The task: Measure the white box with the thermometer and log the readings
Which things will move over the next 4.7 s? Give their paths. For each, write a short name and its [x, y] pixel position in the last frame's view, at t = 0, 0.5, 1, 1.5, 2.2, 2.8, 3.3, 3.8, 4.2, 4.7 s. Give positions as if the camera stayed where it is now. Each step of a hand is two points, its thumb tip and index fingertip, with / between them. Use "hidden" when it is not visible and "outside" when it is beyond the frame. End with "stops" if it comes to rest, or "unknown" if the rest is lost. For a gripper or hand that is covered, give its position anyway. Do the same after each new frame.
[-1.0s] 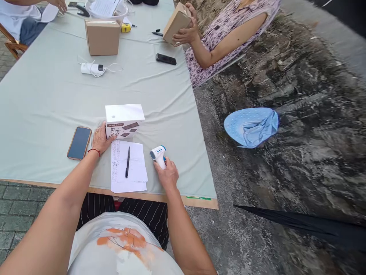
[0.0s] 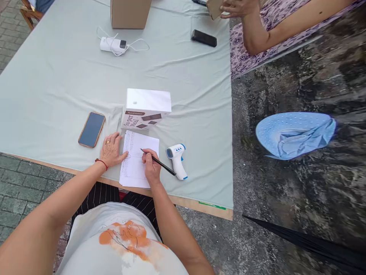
black pen: [158, 162] [149, 155] [146, 154] [146, 153] [145, 153] [144, 152] [144, 150] [144, 149] [144, 149] [145, 156]
right hand: [146, 154]/[143, 151] [135, 155]/[136, 157] [135, 155]/[135, 157] [134, 155]/[134, 157] [136, 155]/[136, 156] [136, 155]/[136, 157] [137, 155]/[137, 157] [137, 154]/[137, 157] [138, 154]/[138, 156] [154, 152]/[147, 142]

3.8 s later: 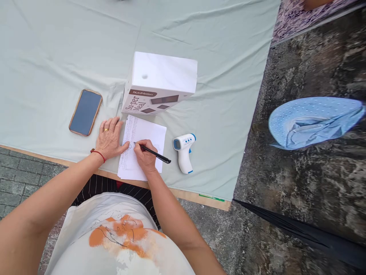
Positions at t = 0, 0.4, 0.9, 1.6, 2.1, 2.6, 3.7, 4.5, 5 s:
white Super Meal box: [159, 84] [159, 84] [159, 84] [155, 84] [151, 83] [152, 82] [150, 79] [155, 87] [155, 87]
white and blue infrared thermometer: [184, 151] [184, 151] [184, 151] [182, 141] [148, 123] [150, 122] [175, 140] [181, 152] [181, 152]
black pen: [153, 153] [156, 156] [161, 181] [169, 202] [169, 202] [169, 202] [169, 202] [157, 202] hidden
left hand: [128, 143]/[124, 123] [127, 143]/[125, 124] [125, 140]/[122, 123] [128, 104]/[123, 88] [122, 96]/[121, 92] [123, 96]/[121, 93] [130, 104]/[119, 85] [124, 125]/[118, 107] [127, 143]/[124, 125]
right hand: [137, 144]/[137, 146] [139, 143]/[138, 145] [157, 141]/[149, 129] [172, 145]/[172, 141] [140, 125]/[139, 129] [141, 124]/[141, 127] [164, 144]/[174, 137] [150, 136]/[152, 127] [151, 146]/[146, 142]

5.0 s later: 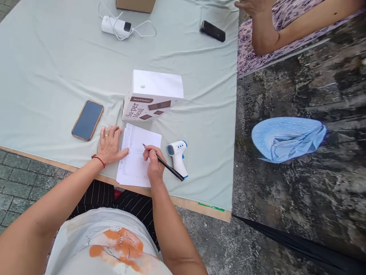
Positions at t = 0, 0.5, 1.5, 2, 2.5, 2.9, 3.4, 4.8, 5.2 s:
black pen: hidden [140, 152] [140, 152] [143, 153] [144, 154] [145, 154] [146, 155] [143, 151] [151, 157]
right hand: [150, 151]/[144, 148] [137, 153]/[136, 153] [135, 152]/[134, 154] [136, 152]/[135, 154] [135, 153]/[135, 155] [136, 153]/[136, 154] [136, 153]/[136, 154] [159, 148]/[152, 137] [169, 157]/[182, 150]

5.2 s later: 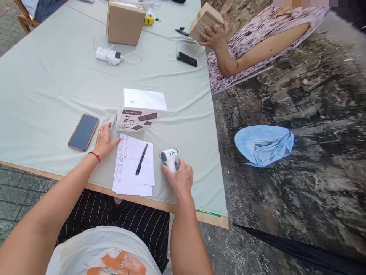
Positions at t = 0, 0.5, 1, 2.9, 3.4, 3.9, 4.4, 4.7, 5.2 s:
white and blue infrared thermometer: [170, 160] [149, 142] [140, 140] [168, 156] [171, 166] stops
black pen: [142, 159] [142, 159] [142, 159] [142, 159] [149, 161] [155, 159] [151, 165] [151, 163] [146, 165]
left hand: [119, 141]/[113, 125] [123, 125]/[115, 111] [117, 119]/[118, 118] unknown
right hand: [163, 165]/[175, 159] [144, 147]/[142, 147] [134, 142]/[132, 145] [162, 161]/[169, 156] [145, 149]/[142, 143] [139, 155]/[134, 154] [134, 160]/[133, 159] [133, 159]/[133, 159] [130, 160]/[129, 161]

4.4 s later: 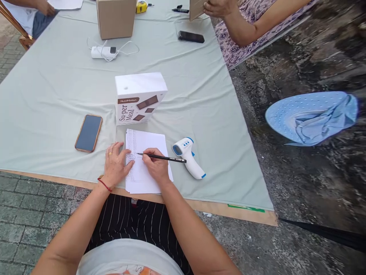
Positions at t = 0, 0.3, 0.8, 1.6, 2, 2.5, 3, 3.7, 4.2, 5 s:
black pen: [162, 157] [163, 156] [156, 159] [154, 159] [155, 159] [154, 159] [155, 159] [155, 158] [157, 158] [160, 159]

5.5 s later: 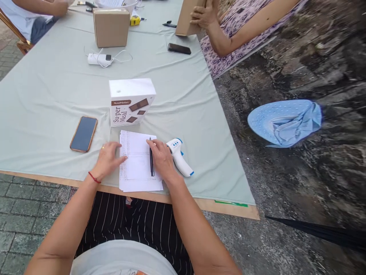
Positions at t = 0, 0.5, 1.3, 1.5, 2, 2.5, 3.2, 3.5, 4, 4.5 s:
white and blue infrared thermometer: [179, 157] [173, 150] [141, 112] [141, 112] [142, 114] [162, 147] [165, 147] [168, 144] [170, 152] [170, 152]
black pen: [152, 157] [155, 160] [155, 160] [155, 160] [155, 160] [155, 160] [155, 160] [155, 160] [142, 158] [141, 158]
left hand: [124, 155]/[121, 146] [124, 117]/[116, 105] [116, 116]/[116, 110] [116, 116]/[117, 110] [123, 119]/[117, 111] [119, 120]/[110, 107] [118, 132]/[114, 120] [122, 148]/[122, 140] [126, 155]/[125, 140] [127, 157]/[126, 136]
right hand: [155, 150]/[145, 142] [169, 157]/[175, 152] [135, 116]/[134, 120] [136, 117]/[135, 121] [137, 118]/[136, 125] [157, 152]/[155, 157] [159, 152]/[162, 148] [162, 150]/[170, 145] [151, 153]/[145, 147] [143, 155]/[136, 149]

